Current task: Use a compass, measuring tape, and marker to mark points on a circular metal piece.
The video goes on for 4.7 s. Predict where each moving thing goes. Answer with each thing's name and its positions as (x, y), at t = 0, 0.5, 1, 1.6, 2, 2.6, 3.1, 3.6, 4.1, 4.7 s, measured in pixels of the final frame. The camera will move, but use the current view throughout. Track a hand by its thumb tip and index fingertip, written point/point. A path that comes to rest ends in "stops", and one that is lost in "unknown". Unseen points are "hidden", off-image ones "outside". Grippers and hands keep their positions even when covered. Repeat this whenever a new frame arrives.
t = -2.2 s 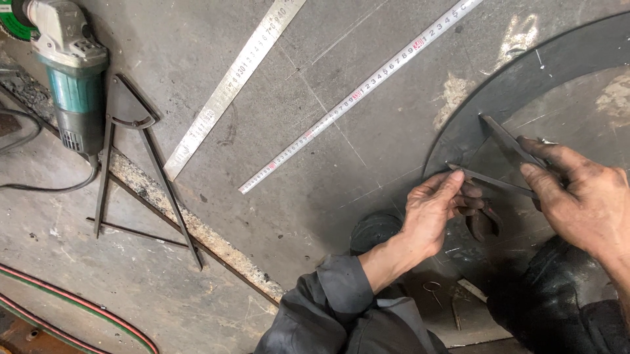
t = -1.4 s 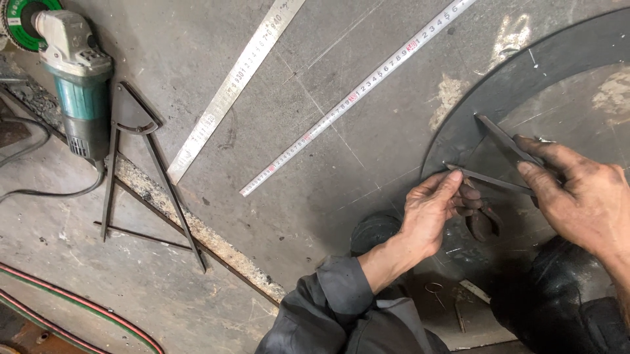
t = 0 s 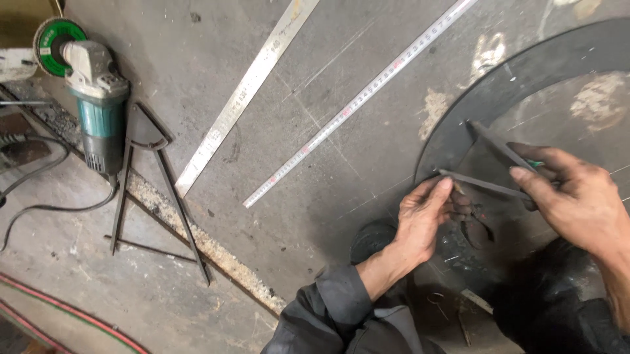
small steel compass (divider): (512, 174) outside (558, 84) (511, 40) (534, 28) (535, 24) (534, 23) (531, 22) (531, 24) (538, 18)
white measuring tape: (356, 102) (356, 102) (356, 102) (396, 56) (405, 48) (412, 41) (417, 34) (430, 21) (438, 16) outside
left hand: (446, 183)/(456, 182) (443, 187)/(454, 184) (400, 122)/(390, 110) (407, 56)/(396, 44) (406, 56)/(396, 46) (408, 54)/(399, 44) (408, 51)/(399, 41) (406, 51)/(397, 39) (408, 53)/(400, 41) (416, 53)/(406, 41)
right hand: (516, 177)/(523, 153) (608, 75)/outside (565, 71)/(566, 71) (492, 60)/(520, 10) (508, 50)/outside (510, 49)/outside (512, 40)/outside (512, 38)/outside (512, 41)/outside (519, 43)/(544, 3)

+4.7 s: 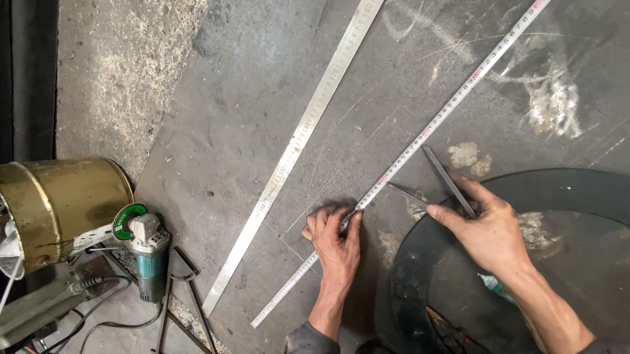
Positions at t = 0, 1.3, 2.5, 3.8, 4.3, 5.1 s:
small steel compass (divider): (445, 190) (447, 189) hidden (456, 281) (456, 279) (454, 276)
white measuring tape: (396, 167) (400, 167) (356, 221) (333, 237) stops
left hand: (360, 215)/(351, 208) (360, 213)/(350, 206) (295, 301)/(287, 283) (410, 278)/(420, 271) (413, 276)/(422, 271) (413, 272)/(422, 271)
right hand: (431, 212)/(452, 175) (433, 205)/(453, 172) (590, 269)/(580, 260) (447, 300)/(460, 258) stops

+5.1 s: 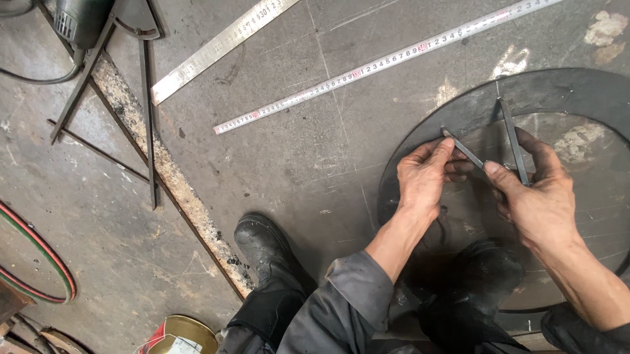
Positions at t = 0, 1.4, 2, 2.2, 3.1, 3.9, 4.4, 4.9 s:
small steel compass (divider): (502, 153) (469, 173) (466, 172) (465, 173) (466, 175) (457, 189) (451, 202) (450, 203)
left hand: (449, 141)/(456, 145) (418, 173)/(424, 179) (417, 173)/(424, 178) (416, 173)/(425, 178) (416, 176)/(425, 180) (412, 194)/(421, 196) (405, 211)/(417, 211) (406, 211)/(418, 212)
right hand: (489, 167)/(514, 135) (458, 191)/(474, 155) (457, 189)/(473, 156) (459, 192)/(478, 160) (456, 194)/(478, 160) (455, 210)/(466, 172) (448, 223)/(458, 187) (448, 223)/(459, 186)

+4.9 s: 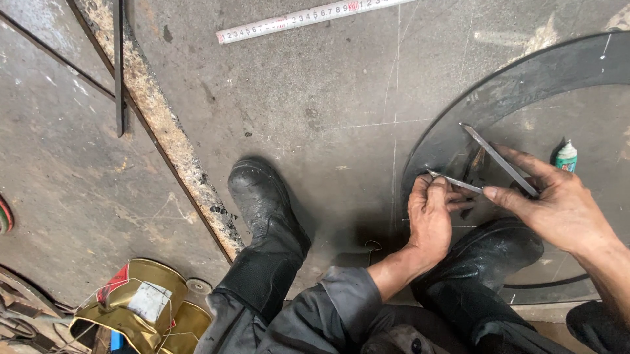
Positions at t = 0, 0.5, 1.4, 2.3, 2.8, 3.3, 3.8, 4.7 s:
small steel compass (divider): (494, 174) (494, 174) (486, 174) (486, 172) (487, 172) (489, 172) (588, 121) (587, 121)
left hand: (439, 178)/(451, 179) (438, 178)/(450, 180) (436, 176)/(448, 181) (435, 175)/(450, 181) (436, 173)/(452, 180) (436, 175)/(452, 182) (449, 129)/(447, 122) (528, 93)/(527, 96)
right hand: (486, 196)/(505, 155) (486, 198)/(506, 158) (480, 197)/(496, 159) (480, 196)/(500, 156) (482, 196)/(501, 158) (481, 197)/(502, 158) (564, 144)/(589, 114) (557, 148)/(620, 95)

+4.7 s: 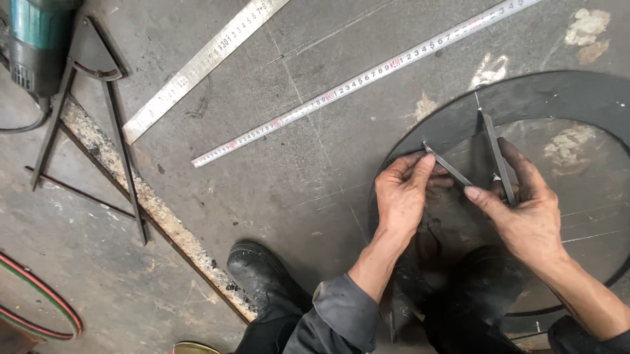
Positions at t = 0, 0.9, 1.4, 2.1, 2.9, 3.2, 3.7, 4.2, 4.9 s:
small steel compass (divider): (482, 169) (487, 171) (489, 168) (490, 170) (489, 171) (488, 171) (489, 169) (488, 169) (581, 111)
right hand: (469, 193)/(503, 144) (473, 194)/(504, 147) (472, 192)/(506, 147) (474, 191)/(504, 147) (473, 192)/(501, 152) (473, 192)/(498, 149) (474, 191)/(499, 148) (472, 190)/(499, 147) (559, 133)/(628, 84)

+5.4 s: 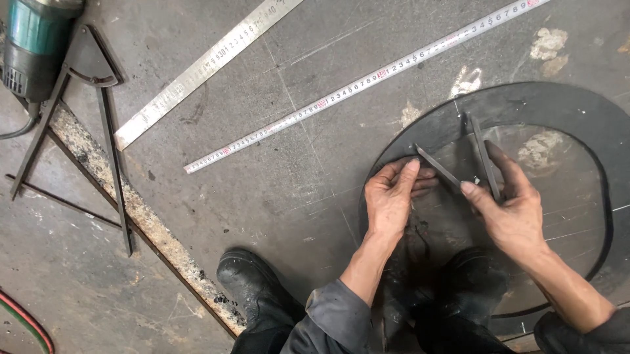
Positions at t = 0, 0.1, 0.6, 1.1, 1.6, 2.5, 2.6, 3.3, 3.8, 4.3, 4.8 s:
small steel compass (divider): (472, 167) (470, 168) (467, 170) (470, 169) (468, 170) (438, 191) (438, 192) (432, 191) (428, 211) (424, 218) (424, 218)
left hand: (415, 163)/(421, 162) (414, 164)/(421, 163) (415, 163)/(419, 163) (416, 163)/(421, 163) (417, 163)/(421, 163) (390, 196)/(395, 195) (390, 197)/(394, 194) (386, 196)/(392, 196) (381, 222)/(388, 220) (381, 231)/(389, 226) (381, 229)/(389, 227)
right hand: (465, 186)/(489, 145) (462, 186)/(484, 148) (460, 188)/(482, 151) (462, 188)/(480, 151) (461, 187)/(476, 149) (438, 212)/(447, 174) (438, 212)/(446, 175) (431, 211)/(439, 175) (426, 231)/(433, 195) (426, 237)/(427, 203) (428, 236)/(429, 202)

